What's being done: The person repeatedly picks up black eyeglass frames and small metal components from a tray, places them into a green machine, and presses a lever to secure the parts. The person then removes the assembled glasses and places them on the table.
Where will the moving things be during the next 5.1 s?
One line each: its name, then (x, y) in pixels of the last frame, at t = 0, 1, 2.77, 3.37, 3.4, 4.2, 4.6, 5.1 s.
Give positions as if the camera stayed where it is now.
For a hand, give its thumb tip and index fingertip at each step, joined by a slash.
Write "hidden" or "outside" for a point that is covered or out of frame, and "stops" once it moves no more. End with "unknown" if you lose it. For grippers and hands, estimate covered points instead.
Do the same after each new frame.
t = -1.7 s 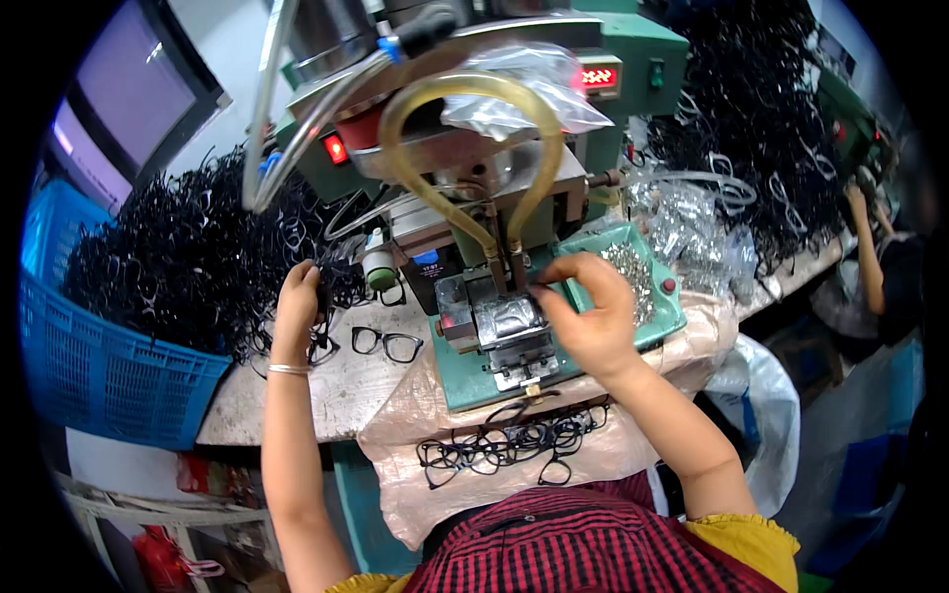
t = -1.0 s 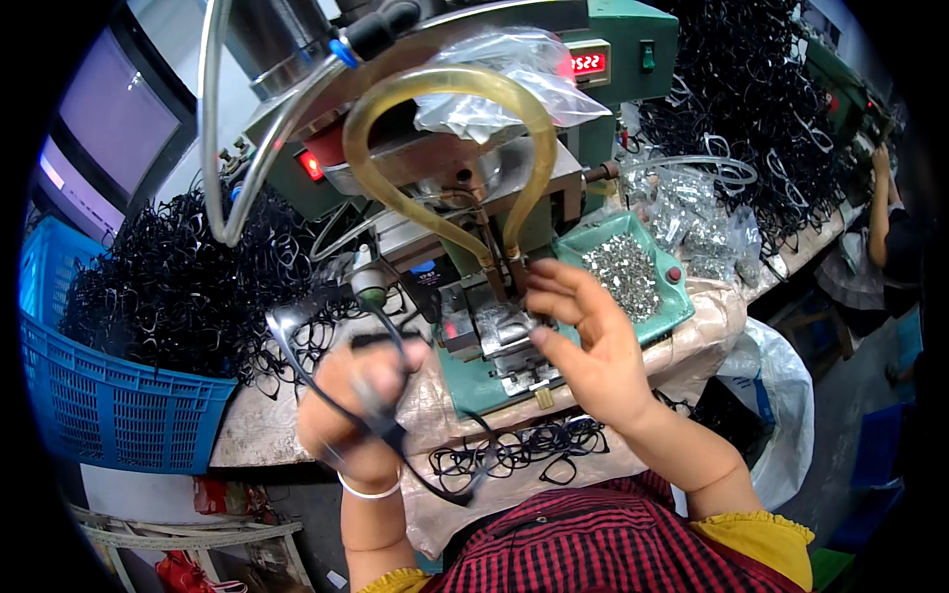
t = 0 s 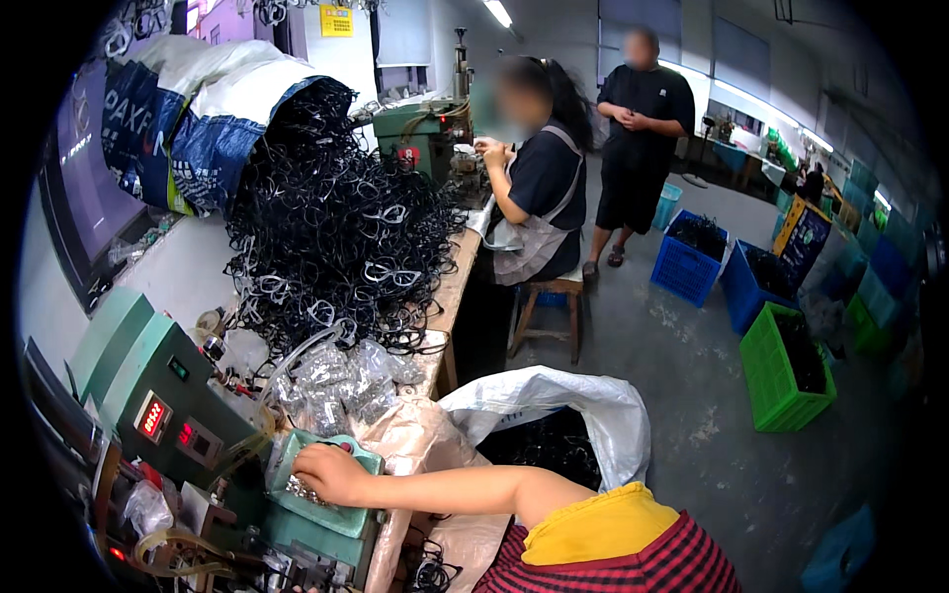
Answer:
right hand: (301, 476)/(299, 470) (320, 517)/(311, 514) (297, 481)/(290, 475) (310, 483)/(303, 477) (313, 483)/(305, 477) (275, 534)/(258, 516) (264, 562)/(242, 528) (322, 481)/(317, 471)

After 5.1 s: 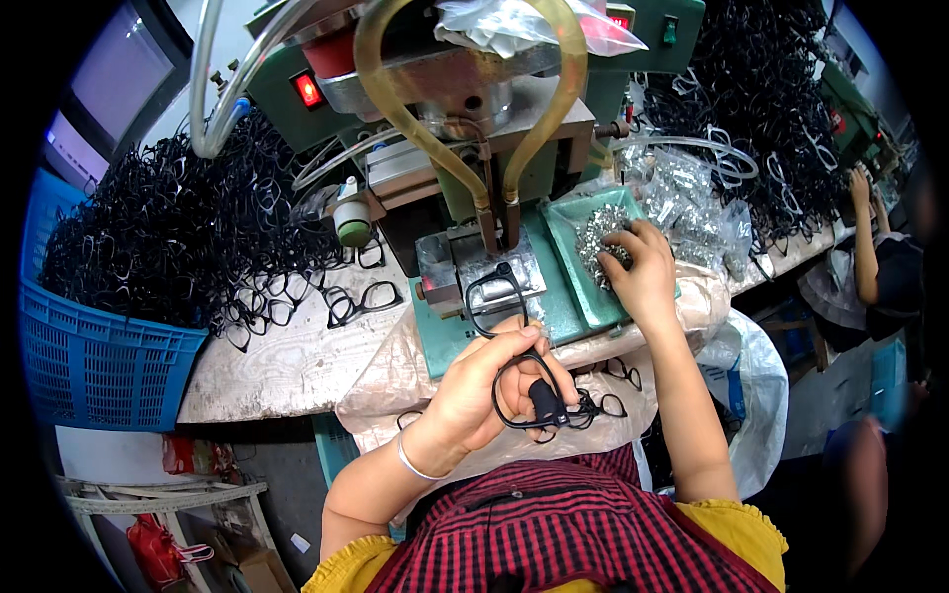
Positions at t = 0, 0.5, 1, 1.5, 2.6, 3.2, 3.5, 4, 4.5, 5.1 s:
black eyeglass frame: (362, 302) (362, 302) (362, 302) (362, 302) (477, 319) (443, 321) (443, 321) hidden hidden hidden
black eyeglass frame: hidden hidden hidden hidden hidden hidden hidden hidden (315, 261) (524, 344)
left hand: (527, 321)/(543, 338) (447, 419)/(446, 405) (343, 269)/(332, 273) (272, 291)/(268, 291) (483, 366)/(491, 357) (358, 295)/(338, 293) (373, 317)/(351, 321) (262, 303)/(259, 297) (328, 268)/(321, 246) (509, 365)/(515, 359)
right hand: (610, 250)/(617, 239) (617, 247)/(619, 239) (606, 224)/(612, 219) (598, 281)/(597, 266) (590, 262)/(594, 253) (596, 234)/(592, 224) (583, 226)/(585, 218) (575, 268)/(573, 242) (508, 264)/(519, 212) (601, 256)/(605, 246)

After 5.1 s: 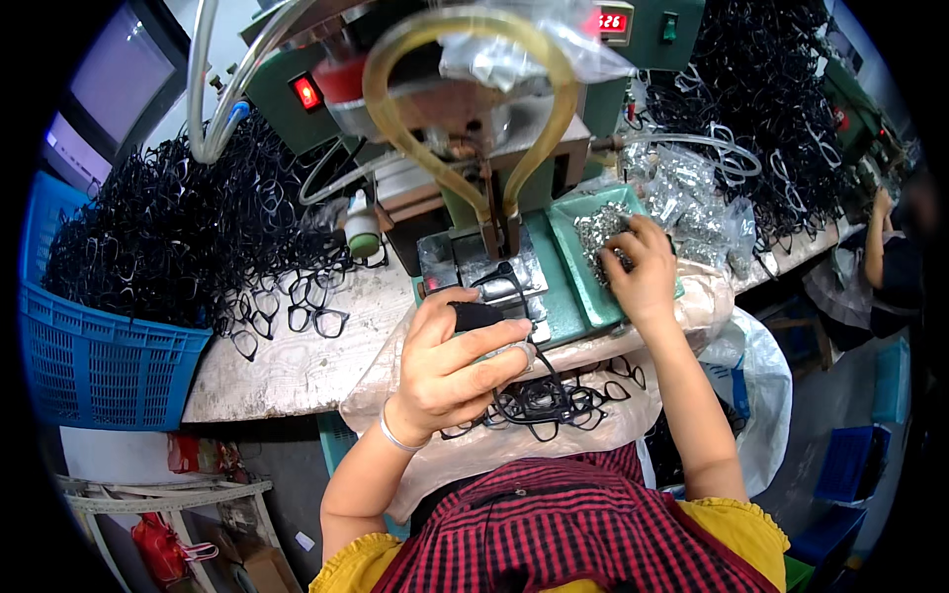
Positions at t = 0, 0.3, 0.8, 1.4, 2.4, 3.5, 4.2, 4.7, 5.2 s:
black eyeglass frame: (317, 319) (317, 319) (317, 319) (315, 291) (288, 266) (493, 397) (517, 345) (529, 346) (529, 346)
left hand: (512, 364)/(518, 359) (429, 372)/(428, 358) (296, 320)/(292, 309) (296, 287)/(293, 284) (290, 230)/(339, 201) (497, 347)/(522, 358) (501, 335)/(541, 343) (285, 303)/(282, 294) (350, 303)/(348, 272)
right hand: (605, 256)/(610, 246) (618, 244)/(623, 230) (628, 237)/(633, 232) (652, 252)/(644, 241) (560, 232)/(557, 212) (634, 300)/(645, 273) (609, 219)/(608, 212) (601, 218)/(604, 213) (623, 254)/(628, 245)

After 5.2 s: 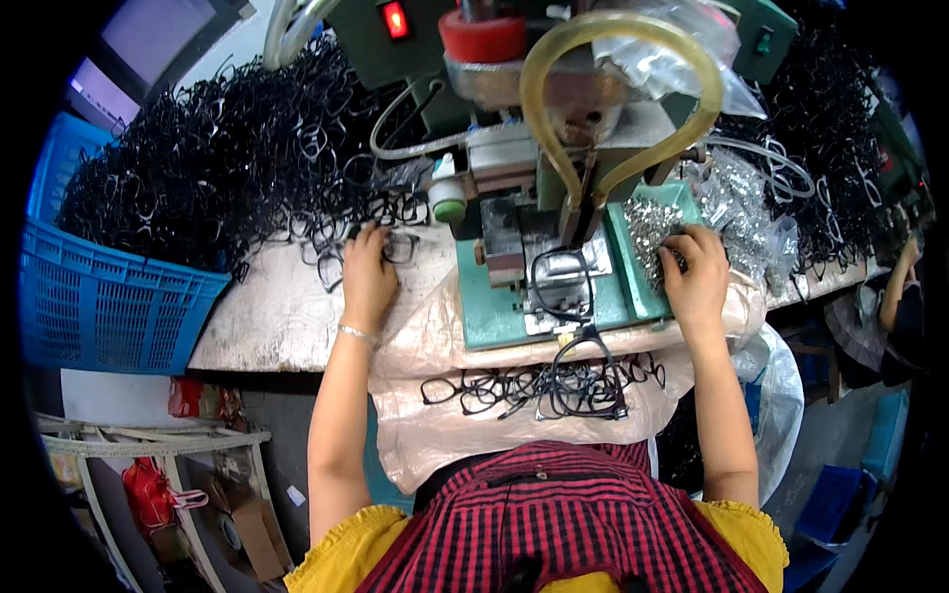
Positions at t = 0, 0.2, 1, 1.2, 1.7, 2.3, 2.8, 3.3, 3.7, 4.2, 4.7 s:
black eyeglass frame: (385, 246) (396, 249) (416, 271) (387, 235) (573, 329) (574, 328) (574, 328) (574, 328) (574, 328) hidden hidden
black eyeglass frame: hidden hidden hidden hidden (354, 281) (354, 281) (360, 281) (342, 258) (371, 294) (559, 329) (554, 332)
left hand: (380, 261)/(382, 229) (390, 239)/(388, 231) (378, 241)/(404, 223) (355, 187)/(387, 180) (581, 282)/(601, 321) (457, 360)/(450, 350) (344, 273)/(355, 257) (339, 248)/(330, 240) (360, 318)/(359, 278) (574, 349)/(589, 335) (560, 371)/(566, 338)
right hand: (671, 248)/(677, 240) (673, 234)/(674, 228) (571, 239)/(587, 212) (570, 242)/(592, 202) (657, 244)/(666, 222) (709, 242)/(708, 236) (655, 229)/(659, 223) (623, 255)/(639, 222) (585, 238)/(606, 206) (656, 240)/(662, 224) (631, 207)/(636, 203)

